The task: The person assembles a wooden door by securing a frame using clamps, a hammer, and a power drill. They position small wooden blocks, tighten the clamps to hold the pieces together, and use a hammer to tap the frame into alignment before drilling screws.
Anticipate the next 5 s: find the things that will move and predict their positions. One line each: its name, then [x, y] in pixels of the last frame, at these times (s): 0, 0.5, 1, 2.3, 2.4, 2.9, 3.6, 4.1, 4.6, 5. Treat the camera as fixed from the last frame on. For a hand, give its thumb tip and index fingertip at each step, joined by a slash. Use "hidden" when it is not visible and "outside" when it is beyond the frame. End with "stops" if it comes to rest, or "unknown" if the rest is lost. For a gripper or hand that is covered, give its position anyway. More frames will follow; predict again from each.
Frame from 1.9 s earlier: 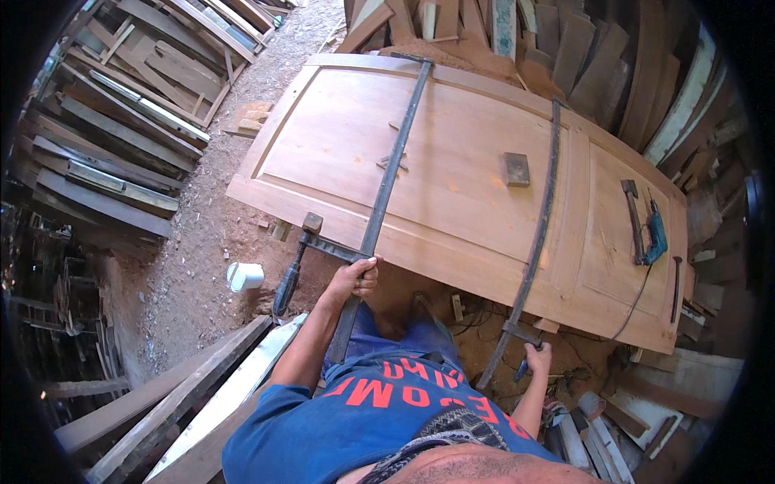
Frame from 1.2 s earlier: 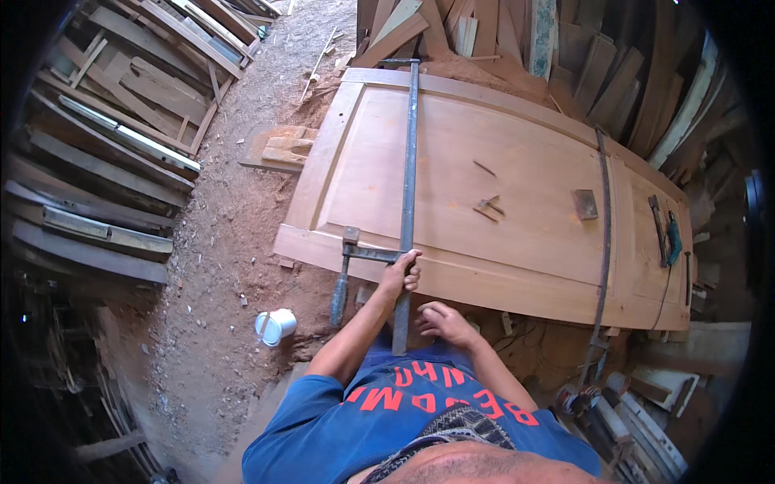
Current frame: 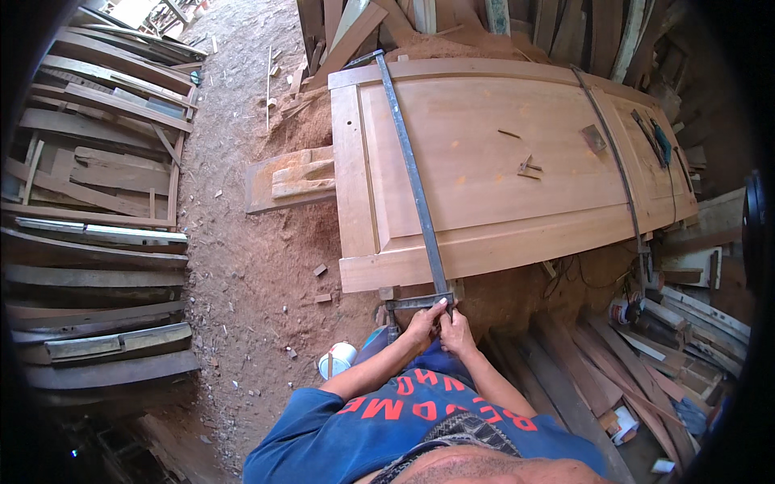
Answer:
long steel bar clamp: [420, 203] [415, 218] [415, 218] [419, 239] [419, 239] [419, 243] [422, 243] [422, 245] [427, 246] [421, 235]
small wooden block: [387, 293] [379, 309] [383, 300] stops
left hand: [442, 301]/[454, 306] [436, 319]/[442, 324] [437, 312]/[441, 314] [433, 294]/[435, 298] [433, 295]/[436, 298] [434, 295]/[437, 299] [357, 303]/[353, 301] [358, 296]/[357, 285] [353, 278]/[357, 270] [383, 327]/[386, 328]
right hand: [443, 312]/[441, 319] [428, 332]/[431, 331] [427, 324]/[431, 325] [375, 343]/[386, 334] [380, 342]/[384, 340] [383, 338]/[381, 337] [378, 341]/[389, 337] [377, 348]/[381, 345] [379, 344]/[388, 340] [395, 350]/[400, 341]

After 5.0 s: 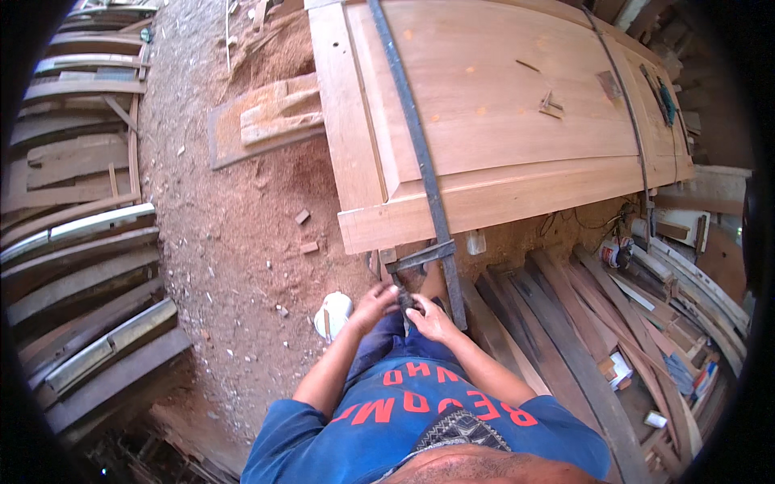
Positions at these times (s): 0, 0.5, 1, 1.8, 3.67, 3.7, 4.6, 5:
long steel bar clamp: [429, 175] [423, 175] [432, 182] [437, 188] [434, 194] stops
left hand: [393, 287]/[393, 284] [434, 252]/[434, 261] [448, 247]/[455, 245] [393, 283]/[401, 283] [391, 257]/[387, 244] stops
right hand: [408, 311]/[411, 298] [387, 288]/[390, 273] [400, 310]/[396, 295] [399, 307]/[409, 291] [393, 303]/[403, 288] [393, 302]/[403, 288] [443, 243]/[439, 253] [405, 313]/[409, 299]

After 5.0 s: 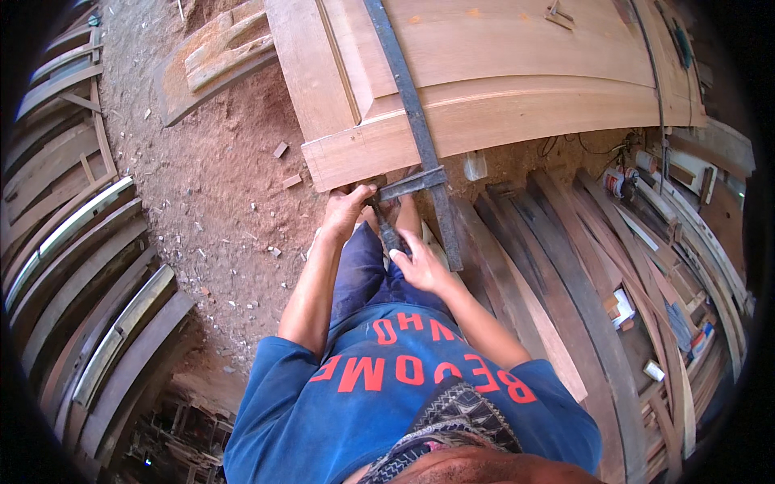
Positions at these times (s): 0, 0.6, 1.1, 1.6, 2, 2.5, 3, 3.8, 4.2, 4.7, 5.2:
long steel bar clamp: [415, 111] [411, 108] [409, 107] [410, 109] [410, 110] [400, 87] [408, 98] [409, 107] stops
left hand: [372, 187]/[368, 177] [369, 183]/[362, 171] [368, 184]/[360, 172] [368, 185]/[359, 171] [369, 186]/[362, 179] [364, 185]/[363, 187] [372, 183]/[366, 186] [351, 188]/[364, 171] [373, 186]/[368, 186] [356, 181]/[353, 172] [365, 177]/[357, 167]
right hand: [396, 251]/[400, 234] [391, 245]/[391, 234] [385, 243]/[380, 233] [381, 239]/[384, 230] [381, 242]/[394, 227] [430, 180]/[433, 188] [436, 177]/[433, 198] [436, 177]/[429, 199] [436, 176]/[432, 198] [434, 177]/[430, 198] [426, 179]/[430, 194]

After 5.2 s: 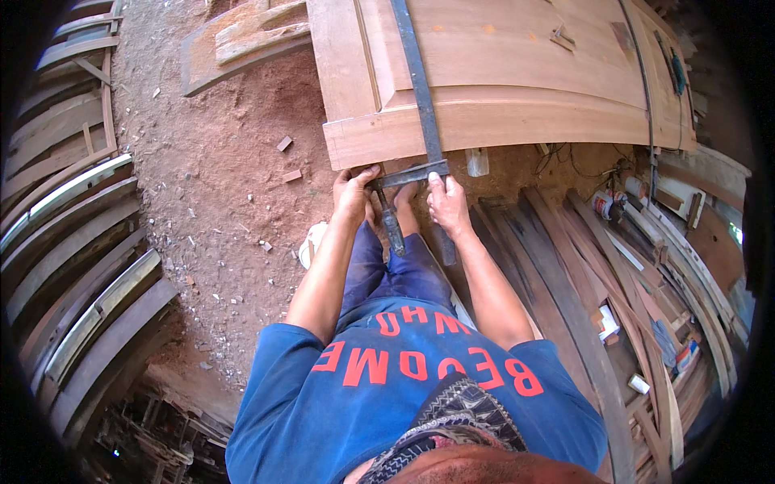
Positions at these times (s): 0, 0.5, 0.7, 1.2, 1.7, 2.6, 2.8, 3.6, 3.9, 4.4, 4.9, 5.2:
long steel bar clamp: [425, 106] [423, 108] [425, 108] [409, 75] [424, 79] [422, 109] [418, 90] [428, 106] stops
small wooden block: [367, 171] [363, 176] [361, 175] [409, 168] [396, 172] [371, 180] stops
left hand: [374, 168]/[366, 159] [363, 173]/[358, 165] [363, 174]/[358, 165] [424, 193]/[432, 200] [451, 164]/[456, 162] [446, 183]/[450, 184] [447, 177]/[451, 178] [449, 161]/[456, 167] [451, 161]/[458, 167] [452, 161]/[458, 167] [453, 162]/[456, 168] [448, 185]/[447, 187]
right hand: [432, 175]/[434, 189] [434, 172]/[431, 194] [436, 174]/[432, 197] [436, 195]/[439, 202] [456, 207]/[447, 218] [447, 208]/[436, 225] [448, 204]/[434, 220] [446, 226]/[442, 233] [402, 262]/[407, 246] [392, 238]/[400, 217] [393, 237]/[406, 208] [413, 220]/[399, 220]

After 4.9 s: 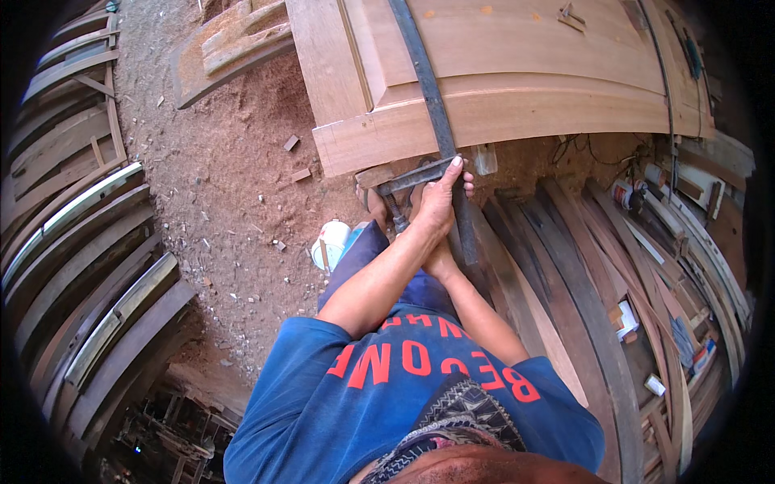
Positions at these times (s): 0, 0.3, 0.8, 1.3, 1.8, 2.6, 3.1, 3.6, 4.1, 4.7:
long steel bar clamp: [434, 103] [432, 103] [435, 104] [432, 103] [434, 108] [434, 124] [437, 122] [432, 112] [421, 84] [424, 83]
left hand: [458, 160]/[463, 166] [454, 184]/[454, 186] [361, 178]/[362, 164] [366, 186]/[369, 180] [391, 220]/[384, 221] [387, 197]/[362, 190] [389, 174]/[395, 175] [392, 185]/[383, 183] [449, 190]/[455, 195] [454, 170]/[463, 174]
right hand: [399, 239]/[413, 208] [419, 222]/[406, 221] [407, 230]/[404, 228] [403, 237]/[415, 226] [447, 152]/[445, 165] [449, 175]/[449, 184] [456, 171]/[448, 179] [455, 189]/[447, 207] [455, 192]/[451, 205] [460, 191]/[457, 199]

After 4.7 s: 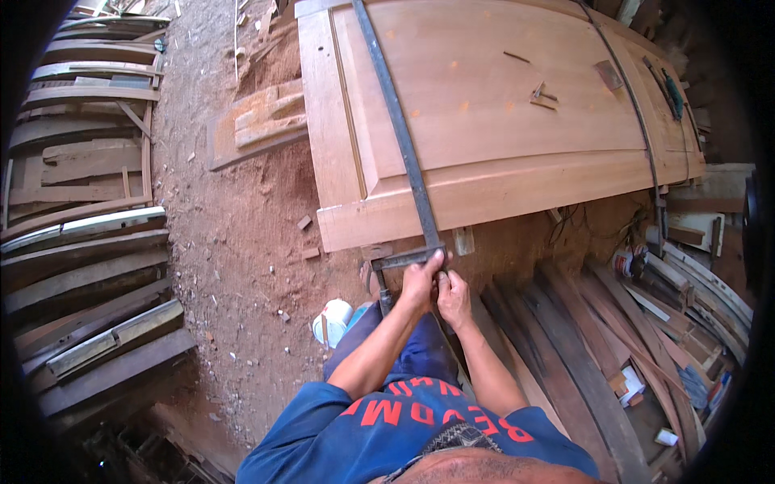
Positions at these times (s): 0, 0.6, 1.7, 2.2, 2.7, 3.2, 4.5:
long steel bar clamp: [414, 175] [422, 190] [423, 194] [424, 193] [425, 195] [427, 195] [409, 162]
left hand: [438, 252]/[447, 256] [442, 247]/[448, 259] [442, 247]/[449, 260] [436, 247]/[450, 258] [357, 280]/[360, 272] [361, 257]/[383, 250] [430, 247]/[440, 252]
right hand: [442, 270]/[441, 278] [400, 337]/[403, 321] [389, 303]/[395, 290] [382, 286]/[391, 268] [387, 287]/[377, 288] [388, 286]/[378, 288] [415, 320]/[418, 310]

